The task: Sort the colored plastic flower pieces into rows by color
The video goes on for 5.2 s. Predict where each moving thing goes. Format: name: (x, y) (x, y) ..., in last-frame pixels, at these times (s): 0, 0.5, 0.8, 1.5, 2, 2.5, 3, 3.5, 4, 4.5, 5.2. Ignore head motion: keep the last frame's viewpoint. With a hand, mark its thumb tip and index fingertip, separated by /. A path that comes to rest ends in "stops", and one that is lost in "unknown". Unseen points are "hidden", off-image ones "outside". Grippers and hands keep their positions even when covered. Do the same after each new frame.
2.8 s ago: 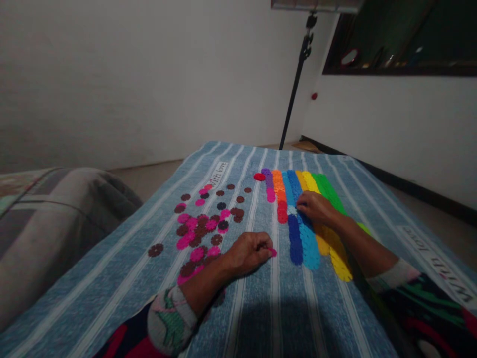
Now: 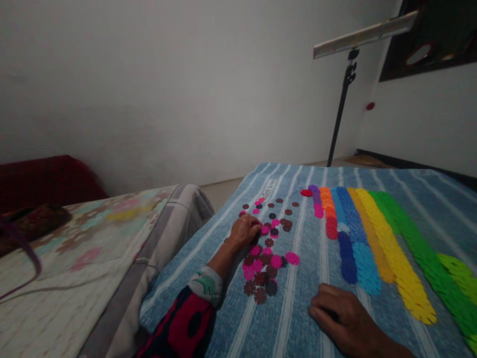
pink plastic flower piece: (293, 259) (293, 259) (293, 259) (293, 259) (294, 256) (297, 255) (301, 247) (293, 244) (292, 245) (309, 220) (316, 208)
left hand: (259, 226)/(260, 228) (266, 232)/(264, 230) (265, 232)/(264, 230) (292, 255)/(289, 252) (292, 262)/(293, 256) (294, 258)/(294, 256) (302, 248)/(297, 249) (291, 242)/(285, 241) (291, 249)/(288, 247) (310, 223)/(304, 221) (312, 213)/(314, 212)
right hand: (311, 307)/(320, 326) (312, 307)/(322, 327) (313, 307)/(322, 327) (313, 306)/(319, 323) (311, 303)/(320, 322) (310, 302)/(317, 319) (311, 303)/(319, 320) (311, 303)/(318, 319) (309, 302)/(317, 318) (306, 303)/(316, 316) (305, 304)/(312, 313)

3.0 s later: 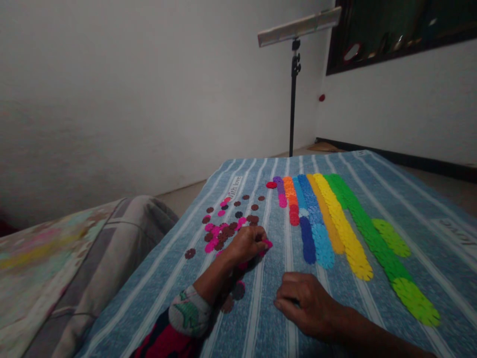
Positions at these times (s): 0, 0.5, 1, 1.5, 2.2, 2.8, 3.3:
pink plastic flower piece: (268, 245) (259, 244) (259, 245) (274, 215) (280, 202) (282, 205) (283, 208)
left hand: (269, 246)/(264, 248) (257, 243)/(251, 243) (258, 249)/(256, 247) (275, 219)/(270, 217) (277, 207)/(279, 206) (277, 209)/(279, 207) (273, 213)/(277, 212)

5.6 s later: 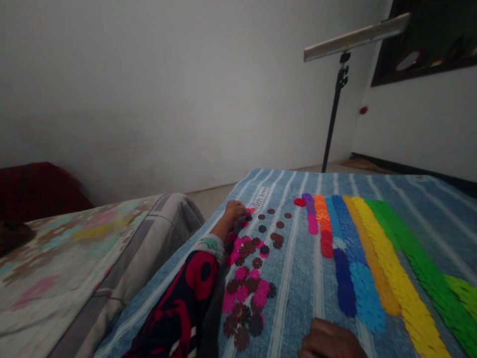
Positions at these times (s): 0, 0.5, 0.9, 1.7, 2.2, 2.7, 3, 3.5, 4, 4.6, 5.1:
pink plastic flower piece: (247, 215) (309, 229) (312, 227) (313, 232) (313, 232) (313, 232) (313, 232) (313, 232) hidden hidden hidden
pink plastic flower piece: (251, 210) (251, 210) (251, 210) (251, 210) (248, 214) (244, 218) (244, 224) (254, 222) (312, 230) stops
left hand: (251, 213)/(246, 212) (303, 231)/(301, 229) (306, 229)/(310, 226) (274, 219)/(278, 218) (253, 213)/(252, 211) (250, 216)/(244, 217) (246, 226)/(244, 225) (255, 226)/(251, 222) (309, 233)/(306, 231) (305, 236)/(307, 234) (312, 233)/(307, 231)

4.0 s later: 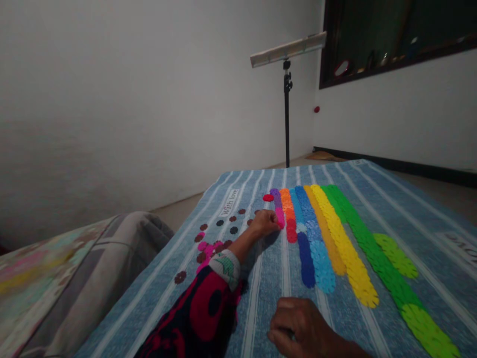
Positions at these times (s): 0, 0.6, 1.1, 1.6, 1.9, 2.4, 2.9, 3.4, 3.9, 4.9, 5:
left hand: (279, 228)/(275, 227) (276, 231)/(277, 229) (281, 227)/(277, 226) (277, 227)/(278, 228) (276, 228)/(277, 230) (274, 231)/(271, 232) (282, 234)/(286, 230) (282, 231)/(281, 234) (289, 237)/(287, 239) (203, 266)/(203, 268) (202, 272)/(200, 275)
right hand: (273, 335)/(283, 347) (274, 334)/(282, 348) (272, 334)/(282, 350) (273, 333)/(283, 349) (273, 333)/(283, 349) (273, 333)/(282, 349) (273, 332)/(281, 349) (274, 330)/(283, 348) (273, 332)/(284, 347) (278, 337)/outside (278, 337)/outside

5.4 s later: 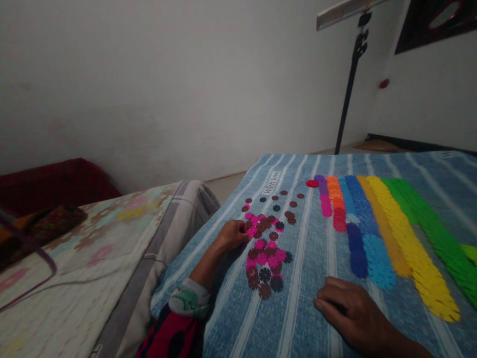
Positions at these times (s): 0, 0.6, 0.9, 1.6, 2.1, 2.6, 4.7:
pink plastic flower piece: (250, 233) (259, 245) (261, 244) (291, 234) (324, 208) (328, 212) (328, 212)
left hand: (249, 238)/(244, 236) (262, 246)/(252, 244) (263, 250)/(254, 246) (294, 237)/(284, 234) (320, 212)/(318, 211) (318, 211)/(319, 208) unknown
right hand: (317, 300)/(327, 321) (318, 300)/(327, 320) (318, 299)/(327, 320) (316, 294)/(325, 312) (313, 294)/(321, 309) (313, 294)/(320, 309) (319, 300)/(329, 320)

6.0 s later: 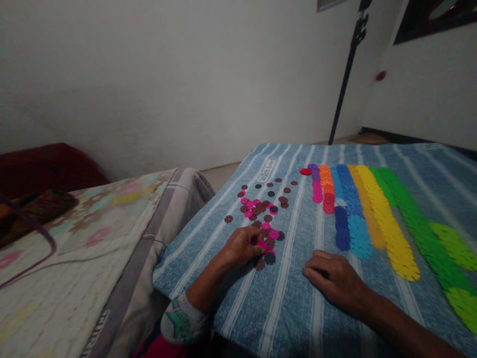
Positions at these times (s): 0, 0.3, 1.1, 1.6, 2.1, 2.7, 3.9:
pink plastic flower piece: (262, 246) (263, 245) (288, 225) (313, 201) stops
left hand: (264, 250)/(258, 249) (266, 248)/(255, 247) (284, 225)/(283, 235) (308, 201)/(312, 203) (309, 195)/(312, 197) (298, 201)/(299, 202) (242, 213)/(245, 212)
right hand: (306, 269)/(315, 285) (305, 270)/(313, 284) (303, 266)/(311, 280) (301, 266)/(308, 279) (301, 266)/(307, 278) (300, 266)/(307, 278) (304, 270)/(313, 287)

